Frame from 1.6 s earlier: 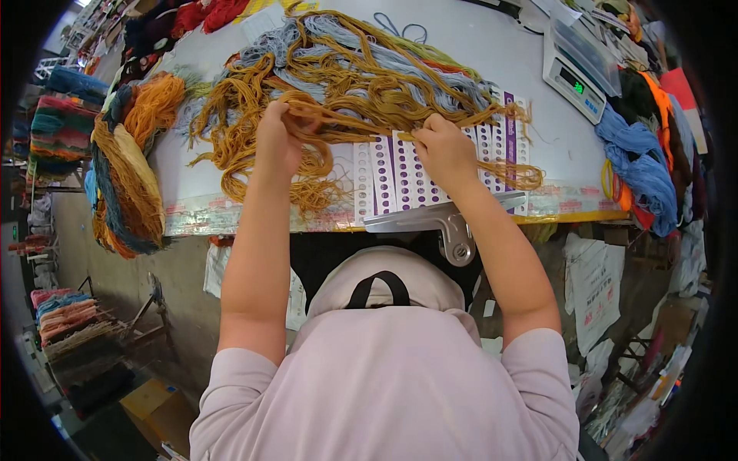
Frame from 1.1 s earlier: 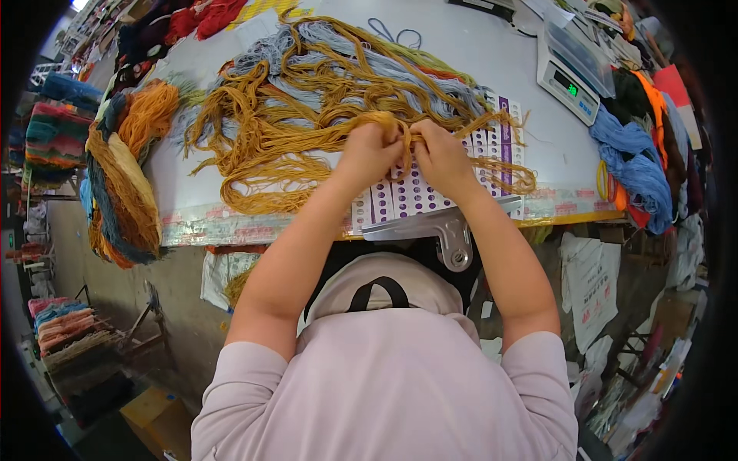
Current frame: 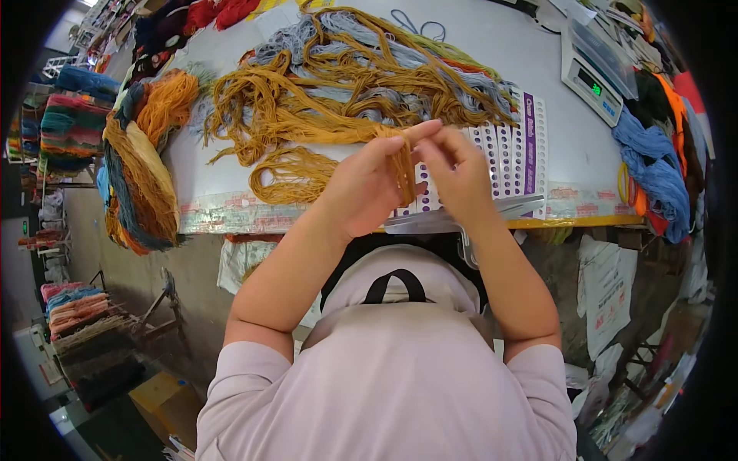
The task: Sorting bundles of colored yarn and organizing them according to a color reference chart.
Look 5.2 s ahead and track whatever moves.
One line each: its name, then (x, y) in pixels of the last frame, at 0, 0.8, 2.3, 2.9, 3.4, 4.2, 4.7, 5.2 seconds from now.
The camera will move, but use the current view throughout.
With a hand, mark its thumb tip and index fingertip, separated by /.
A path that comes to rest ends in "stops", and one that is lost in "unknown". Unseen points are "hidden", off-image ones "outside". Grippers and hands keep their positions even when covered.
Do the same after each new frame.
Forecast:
mustard yarn bundle: (392, 144) (361, 157) (344, 155) (334, 156) (330, 156) (325, 151) (311, 154) (306, 149)
thin bunch of mustard yarn strands: hidden hidden hidden hidden hidden hidden (391, 159) (373, 165)
left hand: (397, 136)/(432, 128) (395, 174)/(411, 149) (375, 186)/(396, 143) (372, 190)/(389, 145) (368, 191)/(384, 144) (368, 190)/(380, 142) (344, 176)/(361, 150) (325, 157)/(350, 130)
right hand: (425, 148)/(427, 140) (416, 196)/(393, 199) (403, 198)/(397, 200) (408, 198)/(392, 204) (409, 196)/(392, 203) (387, 199)/(384, 193) (411, 182)/(409, 177) (368, 213)/(371, 208)

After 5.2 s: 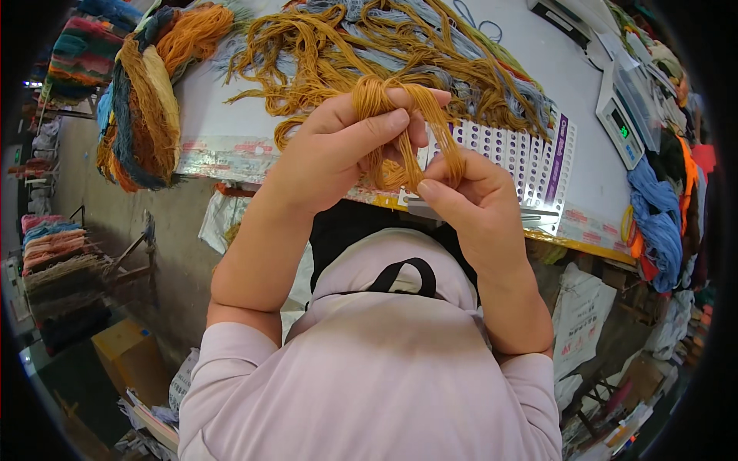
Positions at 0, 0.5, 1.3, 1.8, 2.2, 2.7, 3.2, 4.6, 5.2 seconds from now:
mustard yarn bundle: (374, 99) (375, 96) (378, 99) (379, 99) (379, 95) (165, 144) (208, 115) (394, 71) (451, 91)
thin bunch of mustard yarn strands: (444, 136) (445, 142) (448, 141) (448, 140) (450, 133) (613, 165) (632, 233) (550, 169) (534, 155)
left hand: (398, 113)/(428, 93) (432, 160)/(424, 72) (420, 156)/(429, 85) (421, 156)/(432, 85) (411, 138)/(433, 85) (124, 110)/(122, 124) (189, 29)/(197, 28) (396, 62)/(406, 70) (477, 121)/(466, 115)
right hand: (423, 184)/(425, 181) (436, 183)/(429, 177) (442, 183)/(431, 174) (443, 184)/(430, 174) (438, 166)/(435, 153) (656, 201)/(651, 192) (687, 200)/(681, 187) (491, 137)/(491, 133) (477, 135)/(480, 126)

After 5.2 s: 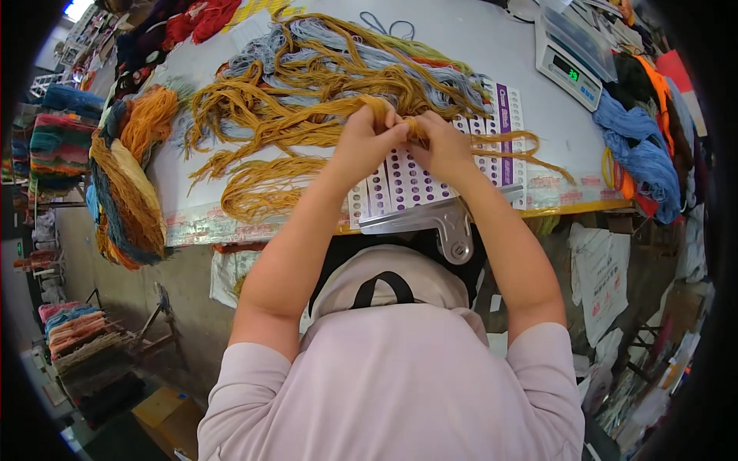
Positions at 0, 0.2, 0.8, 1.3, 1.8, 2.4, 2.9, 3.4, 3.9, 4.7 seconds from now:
mustard yarn bundle: (367, 108) (280, 112) (225, 135) (236, 89) (337, 148) (314, 148) (306, 148) (331, 168) (305, 164) (292, 154)
thin bunch of mustard yarn strands: (473, 138) (371, 119) (324, 129) hidden hidden hidden hidden hidden hidden hidden
left hand: (401, 128)/(388, 126) (288, 100)/(276, 109) (209, 117)/(207, 124) (222, 48)/(234, 47) (338, 128)/(392, 124) (360, 168)/(374, 128) (337, 157)/(366, 128) (326, 148)/(387, 140) (289, 133)/(354, 127) (294, 139)/(346, 135)
right hand: (412, 139)/(413, 129) (415, 137)/(420, 131) (415, 135)/(418, 129) (421, 130)/(419, 123) (384, 158)/(371, 160) (383, 174)/(367, 187) (384, 190)/(368, 190) (351, 195)/(352, 182) (359, 175)/(353, 176) (364, 175)/(355, 182)

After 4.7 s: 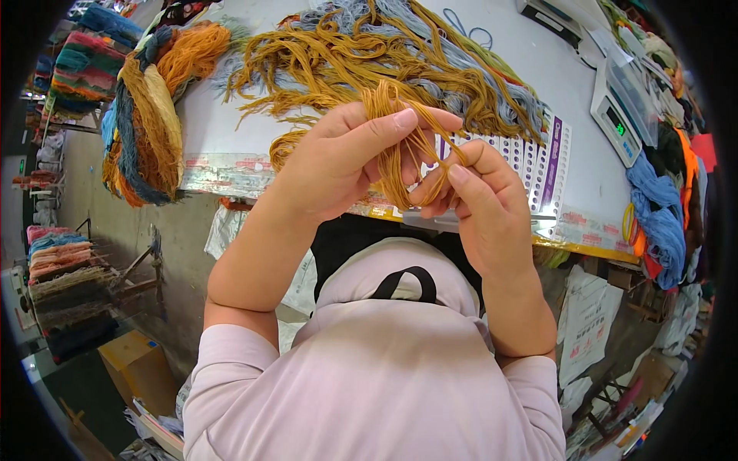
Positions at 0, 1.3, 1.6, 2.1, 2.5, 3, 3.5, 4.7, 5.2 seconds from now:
mustard yarn bundle: (390, 121) (385, 119) (375, 120) (376, 116) (318, 146) (203, 147) (227, 124) (408, 98) (453, 108)
thin bunch of mustard yarn strands: hidden (439, 134) (436, 131) (430, 139) (514, 153) (638, 254) (654, 229) (543, 141) (515, 139)
left hand: (407, 107)/(448, 121) (399, 100)/(441, 117) (391, 96)/(437, 116) (394, 105)/(436, 118) (302, 123)/(323, 143) (102, 118)/(99, 128) (211, 36)/(217, 29) (443, 109)/(438, 114) (465, 126)/(471, 115)
right hand: (457, 166)/(444, 170) (415, 165)/(416, 166) (431, 147)/(430, 145) (403, 157)/(399, 157) (546, 194)/(528, 154) (684, 250)/(680, 241) (694, 190)/(691, 176) (490, 149)/(489, 138) (498, 142)/(499, 127)

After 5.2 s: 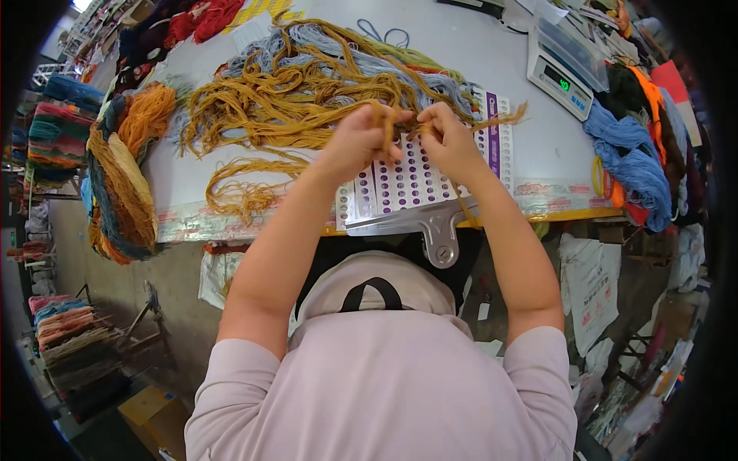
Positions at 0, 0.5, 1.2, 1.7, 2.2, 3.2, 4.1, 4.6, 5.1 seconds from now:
mustard yarn bundle: (375, 115) (296, 106) (222, 121) (250, 97) (354, 147) (322, 157) (312, 159) (313, 157) (318, 150)
thin bunch of mustard yarn strands: (444, 127) (378, 125) (328, 126) hidden hidden hidden hidden hidden hidden
left hand: (390, 129)/(395, 117) (299, 95)/(287, 99) (193, 104)/(190, 110) (248, 46)/(262, 47) (341, 126)/(393, 130) (336, 166)/(359, 137) (327, 174)/(353, 143) (331, 177)/(355, 142) (350, 174)/(359, 135)
right hand: (428, 135)/(426, 121) (418, 145)/(421, 138) (416, 146)/(420, 132) (415, 138)/(416, 128) (382, 161)/(366, 157) (380, 199)/(362, 190) (378, 209)/(362, 202) (381, 203)/(365, 199) (346, 205)/(349, 198)

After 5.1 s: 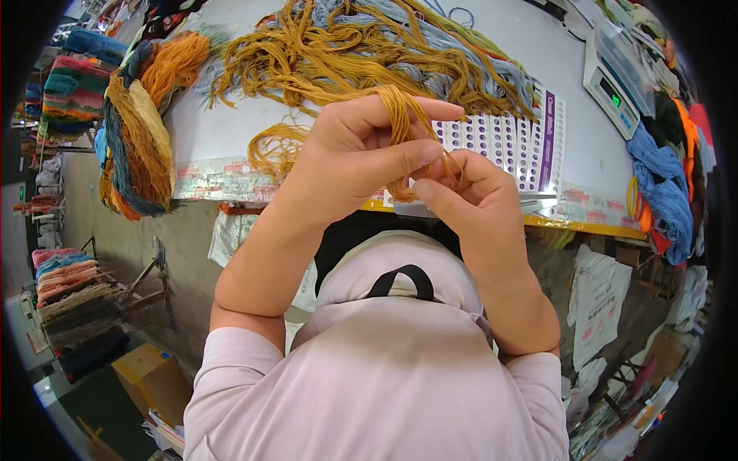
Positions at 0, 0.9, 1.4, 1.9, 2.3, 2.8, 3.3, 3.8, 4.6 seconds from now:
mustard yarn bundle: (398, 115) (391, 105) (392, 108) (390, 121) (393, 118) (396, 112) (398, 103) (380, 168) (430, 141)
left hand: (436, 150)/(446, 108) (410, 127)/(439, 133) (401, 120)/(430, 133) (405, 159)/(422, 138) (397, 154)/(421, 117) (406, 151)/(415, 102) (402, 139)/(410, 96) (161, 111)/(172, 120) (222, 79)/(235, 95)
right hand: (422, 184)/(423, 176) (444, 157)/(439, 152) (417, 173)/(416, 173) (425, 177)/(423, 175) (429, 177)/(426, 173) (421, 169)/(425, 168) (433, 157)/(431, 153) (641, 181)/(633, 183) (644, 164)/(638, 164)

